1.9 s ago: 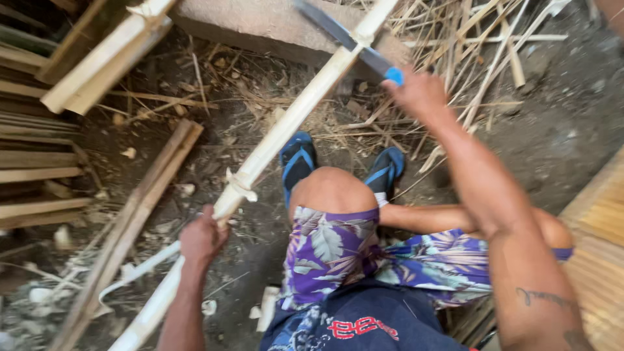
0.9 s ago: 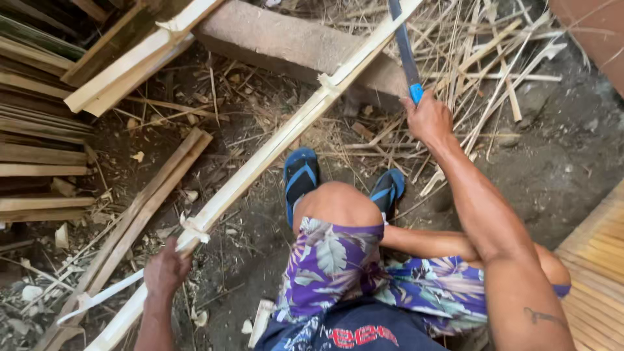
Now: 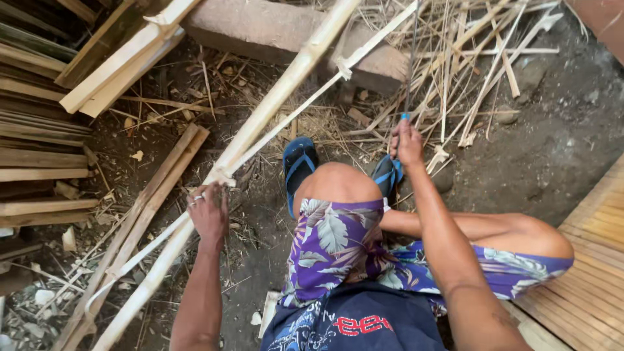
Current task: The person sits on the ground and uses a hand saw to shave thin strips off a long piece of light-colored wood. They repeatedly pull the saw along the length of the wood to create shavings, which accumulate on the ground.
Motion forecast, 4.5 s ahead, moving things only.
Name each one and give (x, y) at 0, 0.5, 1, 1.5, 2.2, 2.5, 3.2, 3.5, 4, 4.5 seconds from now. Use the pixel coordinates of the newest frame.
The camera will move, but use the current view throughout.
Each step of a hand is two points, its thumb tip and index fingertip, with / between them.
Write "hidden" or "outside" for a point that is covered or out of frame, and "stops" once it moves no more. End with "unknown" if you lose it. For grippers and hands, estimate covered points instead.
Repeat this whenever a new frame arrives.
machete with blue handle: (410, 73) (414, 89) (432, 75) (480, 84) (398, 68) (421, 67) (539, 92) (498, 90) (388, 73) (389, 65)
long pale bamboo slat: (234, 156) (244, 140) stops
thin bamboo strip with knots: (244, 159) (281, 139) (293, 136) (302, 116) (284, 140) (298, 155) (337, 111) (335, 99) (318, 106) (255, 119)
left hand: (227, 197)/(215, 186) (286, 146)/(285, 143) (305, 137)/(301, 141) (339, 84)/(337, 75) (339, 103)/(340, 92) (345, 141)/(345, 110) (309, 128)/(305, 126) (328, 100)/(322, 104) (322, 103)/(313, 108) (303, 108)/(299, 109)
right hand: (406, 122)/(396, 135) (403, 142)/(393, 146) (412, 136)/(403, 124) (431, 150)/(425, 126) (393, 126)/(382, 134) (376, 112)/(371, 115) (483, 115)/(477, 101) (450, 142)/(443, 121) (394, 122)/(381, 133) (385, 121)/(374, 135)

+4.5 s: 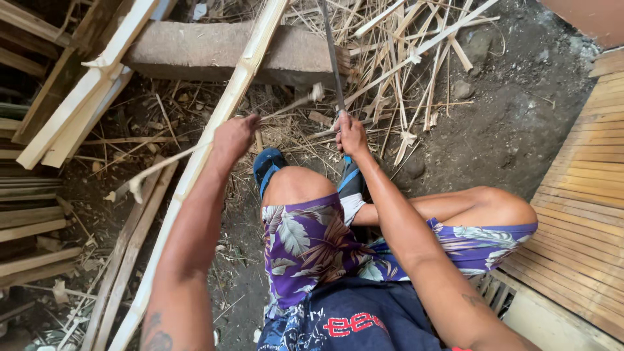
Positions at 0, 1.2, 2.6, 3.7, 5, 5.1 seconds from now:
machete with blue handle: (332, 59) (361, 70) (329, 63) (213, 126) (210, 137) (220, 145)
long pale bamboo slat: (195, 166) (198, 176) (233, 151) (218, 116) (222, 114) (222, 122)
thin bamboo strip with knots: (219, 139) (422, 35) stops
left hand: (257, 120)/(254, 121) (182, 241)/(163, 220) (241, 194)/(229, 186) (248, 181)/(226, 176) (238, 203)/(218, 201) (235, 213)/(216, 210)
right hand: (343, 113)/(337, 129) (349, 121)/(348, 113) (319, 122)/(319, 123) (271, 156)/(283, 141) (269, 157)/(285, 143) (288, 142)/(302, 131)

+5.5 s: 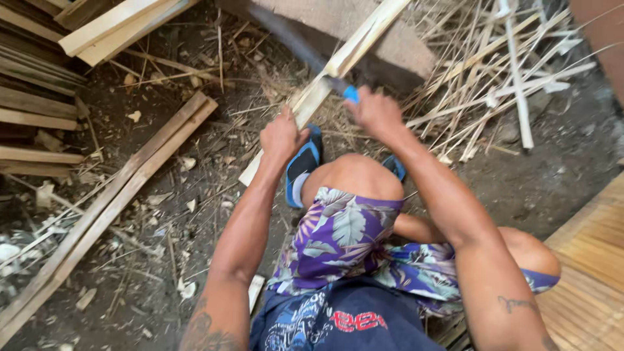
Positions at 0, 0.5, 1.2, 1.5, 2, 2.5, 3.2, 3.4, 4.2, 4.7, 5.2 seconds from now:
machete with blue handle: (304, 51) (333, 53) (304, 70) (275, 129) (312, 59) (327, 62) (381, 56) (297, 128) (286, 116) (303, 105) (435, 48)
long pale bamboo slat: (324, 86) (304, 113) (281, 138) (276, 152) (260, 162) (262, 146) (272, 167) (272, 163) (262, 173) (250, 177) (259, 169)
thin flexible bamboo strip: hidden (262, 149) (246, 171) (258, 151) (235, 179) (236, 144) (244, 155) (236, 169) (218, 163) (231, 177) (226, 187)
left hand: (307, 135)/(283, 109) (310, 138)/(281, 104) (286, 156)/(268, 139) (281, 166)/(262, 152) (260, 189)/(242, 175) (317, 120)/(299, 97) (304, 155)/(287, 136) (292, 170)/(276, 161) (261, 195)/(241, 180) (239, 210)/(222, 197) (323, 141)/(304, 101)
right hand: (346, 109)/(363, 104) (362, 106)/(379, 106) (363, 100)/(380, 96) (347, 134)/(359, 123) (372, 108)/(390, 97) (359, 109)/(375, 108) (386, 101)/(401, 107) (354, 138)/(367, 127) (360, 137)/(367, 123) (360, 136)/(377, 118) (437, 86)/(447, 93)

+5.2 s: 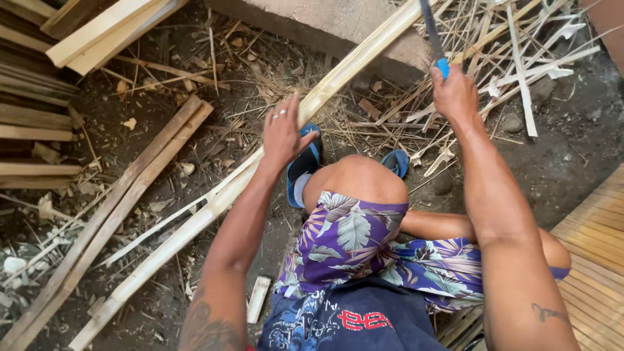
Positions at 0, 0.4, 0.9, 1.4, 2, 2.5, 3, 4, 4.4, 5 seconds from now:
machete with blue handle: (431, 27) (399, 38) (324, 55) (268, 138) (313, 60) (349, 59) (431, 74) (461, 77) (457, 78) (403, 71)
long pale bamboo slat: (252, 168) (256, 158) (266, 168) (258, 169) (252, 166) (246, 169) (246, 143) stops
thin flexible bamboo strip: (219, 188) (212, 192) (192, 244) (185, 240) (156, 261) (147, 265) (271, 138) (292, 162) (299, 135) (287, 159)
left hand: (317, 134)/(294, 94) (296, 130)/(277, 119) (260, 188)/(244, 185) (249, 188)/(238, 180) (215, 224)/(197, 216) (211, 225)/(195, 216) (228, 163)/(231, 156) (263, 180)/(265, 175) (313, 131)/(309, 123) (343, 111)/(342, 105)
right hand: (434, 69)/(446, 76) (399, 84)/(414, 89) (357, 108)/(377, 105) (345, 135)/(356, 124) (389, 90)/(408, 86) (428, 73)/(439, 75) (409, 116)/(406, 122) (404, 120)/(410, 118) (423, 132)/(426, 123) (402, 124)/(395, 128)

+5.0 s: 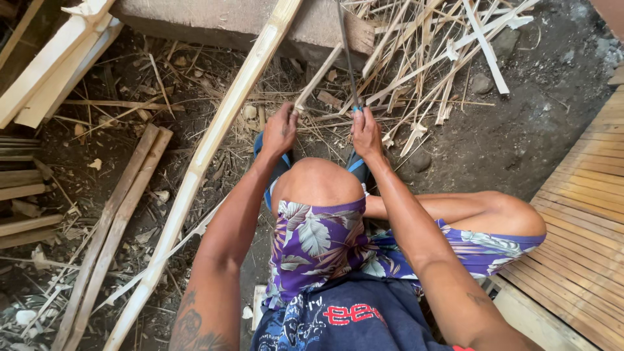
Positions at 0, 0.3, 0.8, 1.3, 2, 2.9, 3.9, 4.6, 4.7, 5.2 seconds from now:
machete with blue handle: (348, 57) (378, 63) (401, 62) (407, 57) (356, 42) (344, 51) (359, 49) (349, 35) (312, 48) (264, 60)
long pale bamboo slat: (197, 168) (197, 168) (197, 168) (197, 168) (197, 168) (197, 168) (205, 163) (230, 180) (237, 175) (235, 171)
thin flexible bamboo strip: (249, 171) (223, 185) (325, 134) (284, 104) (284, 106) (217, 41) hidden hidden hidden hidden
left hand: (294, 111)/(293, 105) (361, 31)/outside (251, 171)/(250, 168) (280, 108)/(278, 101) (300, 89)/(299, 85) (272, 94)/(270, 94) (210, 169)/(196, 167) (256, 151)/(255, 143) (266, 136)/(263, 134) (258, 148)/(257, 148)
right hand: (358, 111)/(354, 117) (370, 121)/(356, 125) (391, 108)/(371, 116) (388, 119)/(371, 124) (365, 93)/(358, 106) (352, 104)/(352, 107) (361, 114)/(369, 106) (357, 82)/(370, 83) (334, 94)/(350, 91) (324, 99)/(343, 85)

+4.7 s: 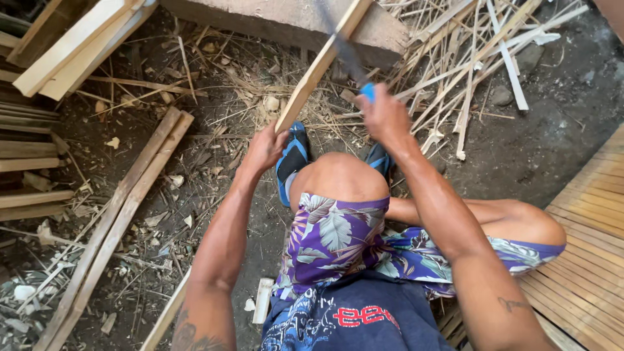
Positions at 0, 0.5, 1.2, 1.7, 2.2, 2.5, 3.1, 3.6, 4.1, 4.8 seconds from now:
machete with blue handle: (343, 47) (294, 54) (268, 82) (291, 66) (416, 19) (266, 140) (280, 81) (361, 21) (299, 49) (404, 22)
long pale bamboo slat: (256, 166) (255, 161) (238, 170) (245, 166) (257, 162) (257, 158) (260, 161) (256, 156) (257, 153) (242, 165)
left hand: (286, 130)/(283, 128) (278, 141)/(275, 142) (265, 155)/(261, 147) (272, 144)/(268, 132) (263, 164)/(259, 150) (261, 163)/(257, 152) (263, 173)/(261, 171) (277, 124)/(269, 112) (283, 137)/(278, 144) (249, 177)/(243, 175)
right hand: (360, 95)/(375, 94) (349, 99)/(369, 88) (329, 126)/(347, 111) (341, 114)/(363, 100) (418, 49)/(426, 59) (330, 148)/(344, 132) (339, 118)/(354, 88) (376, 61)/(391, 66) (360, 80)/(381, 74) (412, 54)/(424, 52)

